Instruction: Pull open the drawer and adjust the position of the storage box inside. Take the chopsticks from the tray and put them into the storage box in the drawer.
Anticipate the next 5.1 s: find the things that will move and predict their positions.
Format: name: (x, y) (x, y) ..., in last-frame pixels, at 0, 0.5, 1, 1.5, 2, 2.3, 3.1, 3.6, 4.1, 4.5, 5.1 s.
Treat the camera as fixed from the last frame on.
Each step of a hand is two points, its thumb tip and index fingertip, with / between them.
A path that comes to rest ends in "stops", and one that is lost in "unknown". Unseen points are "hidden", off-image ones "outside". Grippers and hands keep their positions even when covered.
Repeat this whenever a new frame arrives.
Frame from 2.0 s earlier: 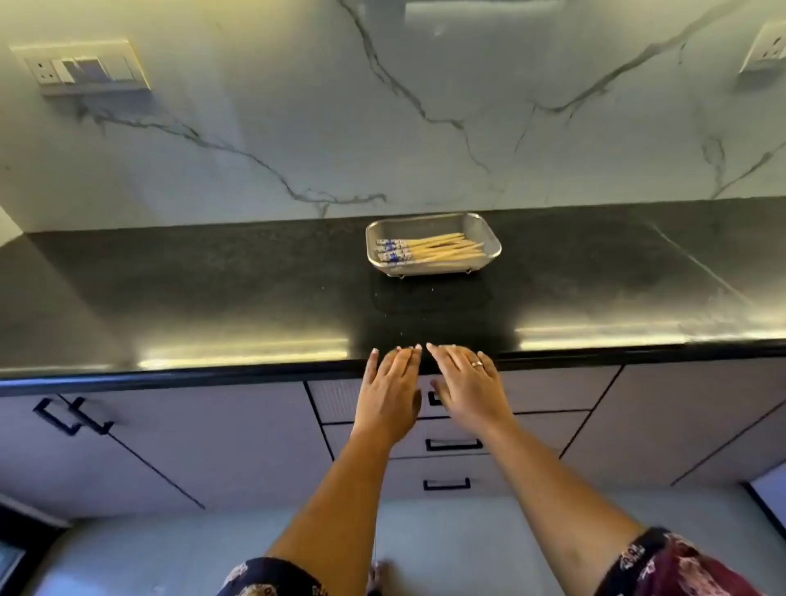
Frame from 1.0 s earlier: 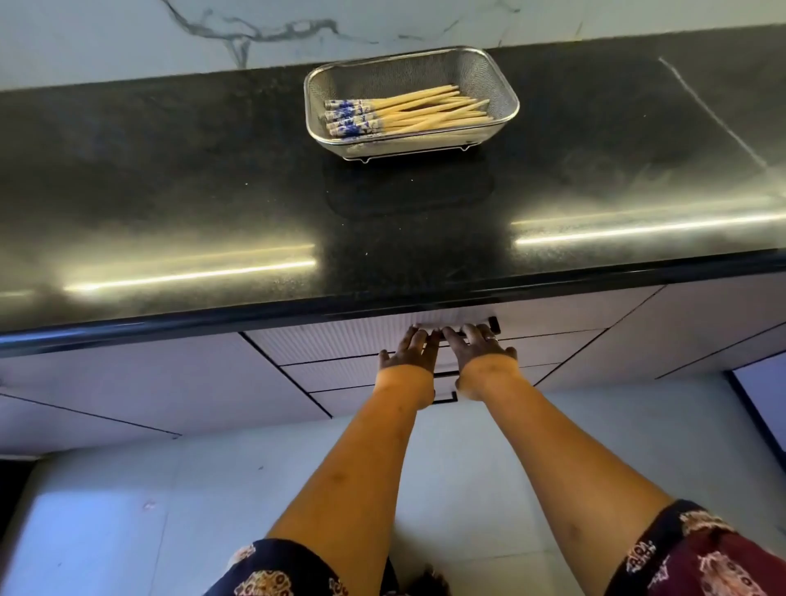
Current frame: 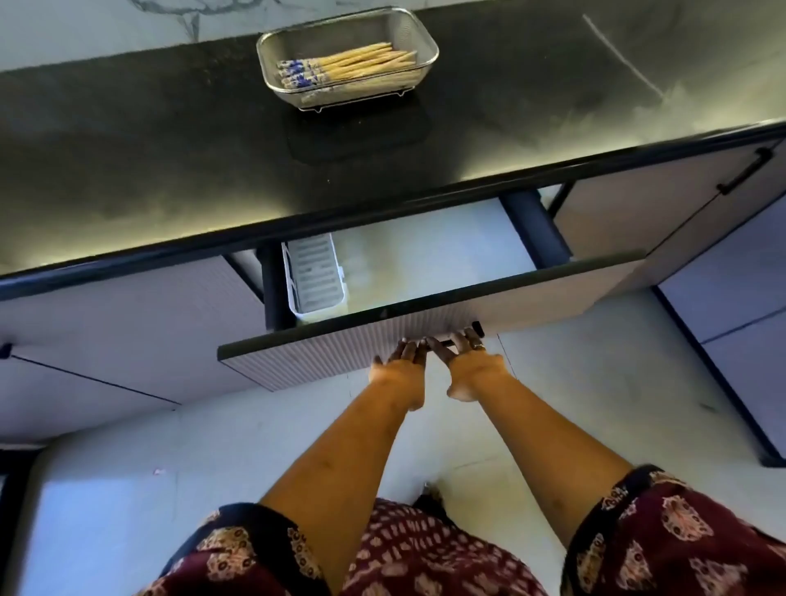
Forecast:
wide drawer with ribbed front: (424, 270) (423, 280) (433, 296) (443, 315) (450, 329) (456, 321) stops
white slotted plastic storage box: (314, 268) (314, 268) (314, 268) (314, 268) (314, 268) (314, 268) (343, 365) (337, 385) (337, 415) (337, 415) hidden
left hand: (406, 397)/(420, 341) (353, 396)/(334, 342) (354, 461)/(329, 398) (373, 530)/(339, 457) (373, 576)/(341, 501) (350, 546)/(328, 500) (314, 478)/(313, 457) (321, 493)/(299, 505) (208, 460)/(183, 400) (13, 327)/outside (20, 183)/(9, 132)
right hand: (455, 390)/(430, 336) (412, 390)/(388, 337) (432, 462)/(397, 388) (452, 526)/(412, 446) (461, 569)/(432, 517) (424, 531)/(385, 473) (345, 476)/(363, 454) (344, 484)/(373, 468) (233, 460)/(251, 385) (73, 327)/(90, 249) (65, 184)/(94, 131)

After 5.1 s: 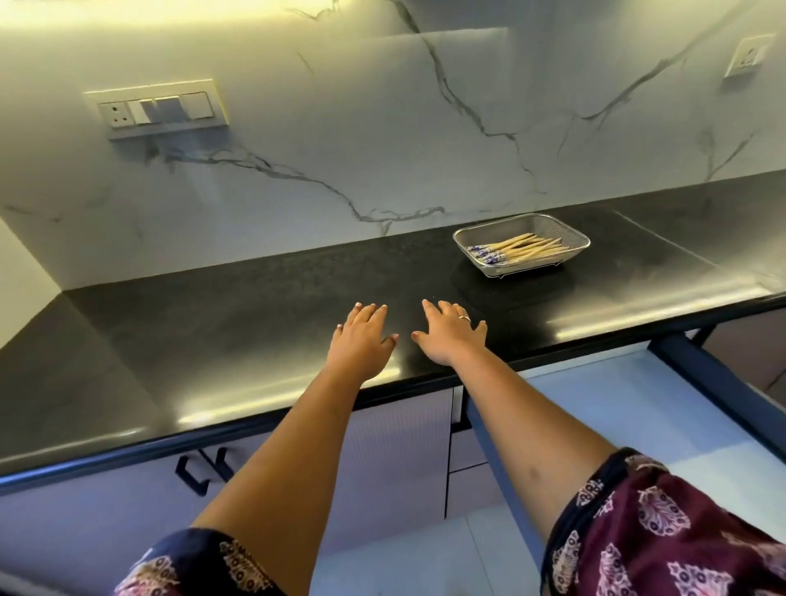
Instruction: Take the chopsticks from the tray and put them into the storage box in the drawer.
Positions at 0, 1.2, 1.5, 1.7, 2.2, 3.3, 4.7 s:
bunch of wooden chopsticks with blue-patterned ends: hidden (500, 237) (505, 239) (505, 239) (499, 229) (482, 190) (440, 245)
left hand: (396, 331)/(382, 300) (487, 241)/(488, 241) (495, 246)/(486, 255) (498, 245)/(489, 253) (495, 240)/(492, 245) (481, 213)/(486, 209) (440, 238)/(447, 237)
right hand: (414, 332)/(426, 297) (502, 245)/(514, 247) (497, 251)/(512, 251) (495, 252)/(502, 254) (487, 249)/(486, 247) (479, 200)/(472, 199) (433, 262)/(433, 259)

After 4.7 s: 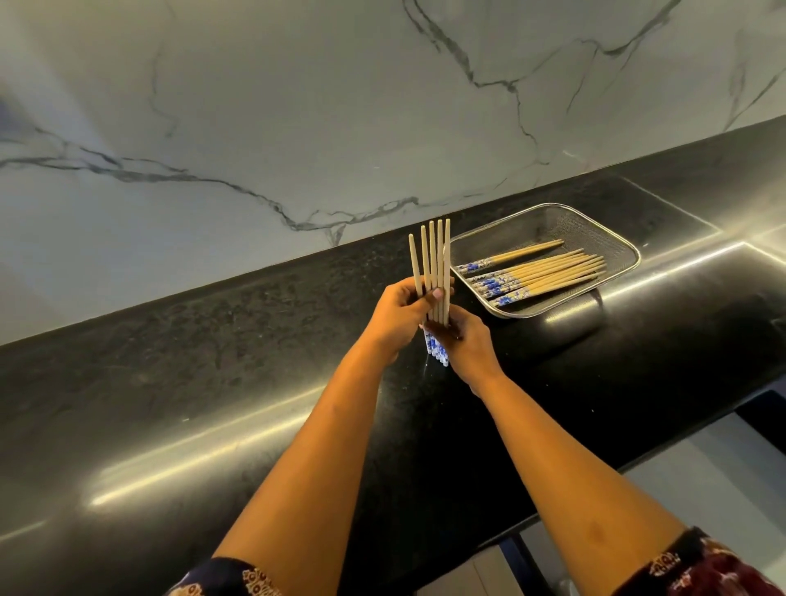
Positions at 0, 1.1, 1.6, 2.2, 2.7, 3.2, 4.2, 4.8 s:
bunch of wooden chopsticks with blue-patterned ends: (434, 292) (445, 402) (621, 569) outside outside outside outside outside
left hand: (436, 290)/(446, 282) (433, 399)/(447, 376) (610, 543)/(611, 510) outside outside outside outside/(590, 570) (525, 385)/(499, 342)
right hand: (424, 319)/(423, 308) (418, 518)/(409, 487) outside outside outside outside outside (552, 380)/(544, 372)

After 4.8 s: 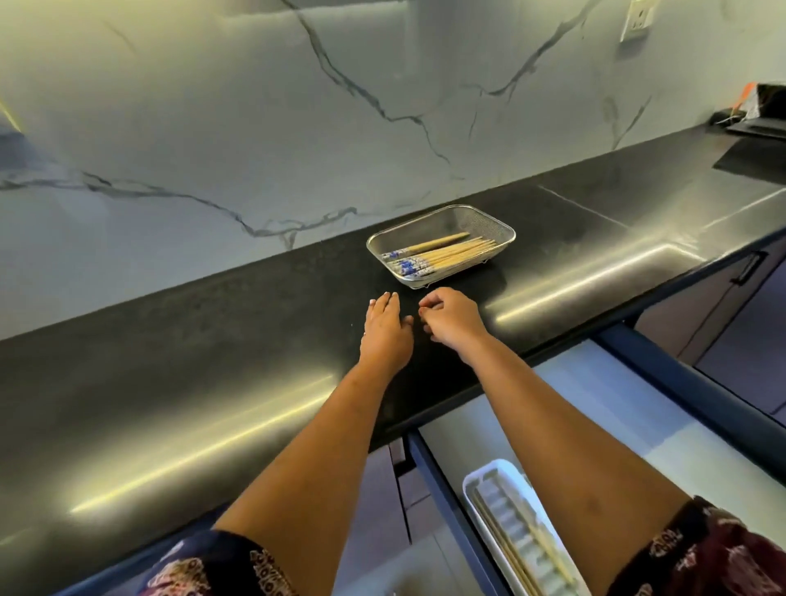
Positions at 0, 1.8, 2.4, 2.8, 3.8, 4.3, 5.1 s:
bunch of wooden chopsticks with blue-patterned ends: hidden hidden hidden (429, 224) (363, 272) (355, 285) (487, 427)
left hand: (404, 316)/(389, 290) (406, 269)/(410, 262) (401, 267)/(414, 261) (403, 245)/(411, 243) (378, 237)/(394, 237) (369, 264)/(380, 269) (482, 346)/(494, 349)

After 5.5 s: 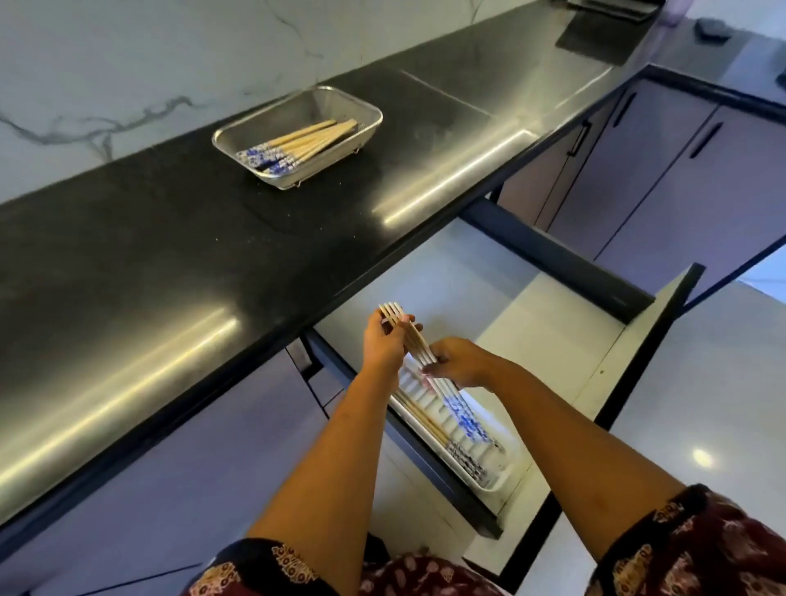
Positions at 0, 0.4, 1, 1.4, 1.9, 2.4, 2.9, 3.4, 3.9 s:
bunch of wooden chopsticks with blue-patterned ends: (435, 372) (446, 410) (433, 409) (433, 409) (432, 403) (428, 403) (437, 412) (438, 416) hidden
left hand: (404, 321)/(403, 311) (382, 373)/(383, 352) (384, 387)/(376, 358) (386, 387)/(374, 358) (387, 386)/(372, 353) (389, 386)/(373, 352) (391, 389)/(374, 355) (355, 302)/(355, 272) (260, 168)/(258, 147)
right hand: (423, 370)/(427, 374) (435, 411)/(447, 414) (435, 412)/(429, 405) (443, 402)/(428, 381) (435, 402)/(429, 390) (425, 400)/(418, 385) (435, 410)/(409, 384) (381, 318)/(373, 311) (311, 164)/(295, 162)

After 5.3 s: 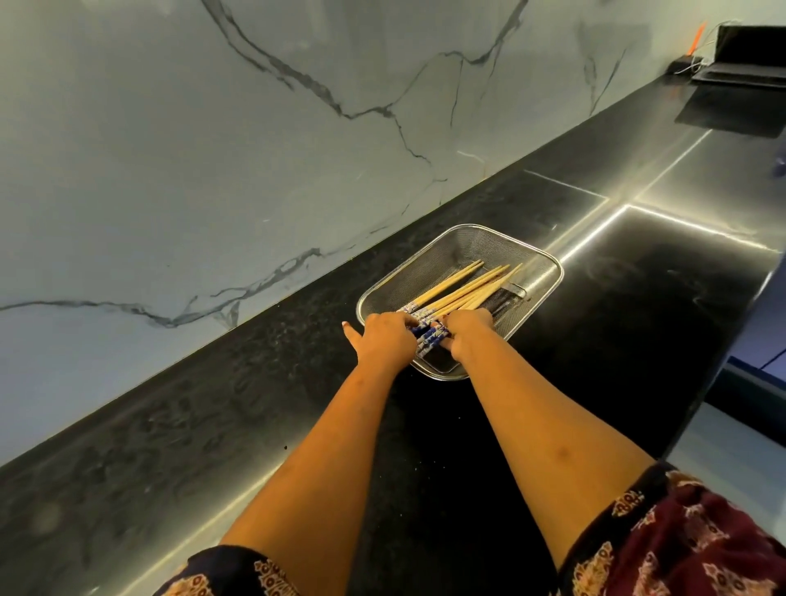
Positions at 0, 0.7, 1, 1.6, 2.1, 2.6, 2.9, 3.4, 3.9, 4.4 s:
bunch of wooden chopsticks with blue-patterned ends: (459, 307) (433, 247) (421, 314) (503, 447) outside outside outside outside outside outside
left hand: (403, 333)/(418, 321) (433, 277)/(438, 266) (425, 286)/(442, 268) (506, 406)/(531, 394) (692, 504)/(733, 503) outside outside outside outside outside
right hand: (446, 325)/(454, 315) (435, 298)/(420, 287) (417, 377)/(405, 355) (498, 492)/(485, 485) outside outside outside outside outside outside

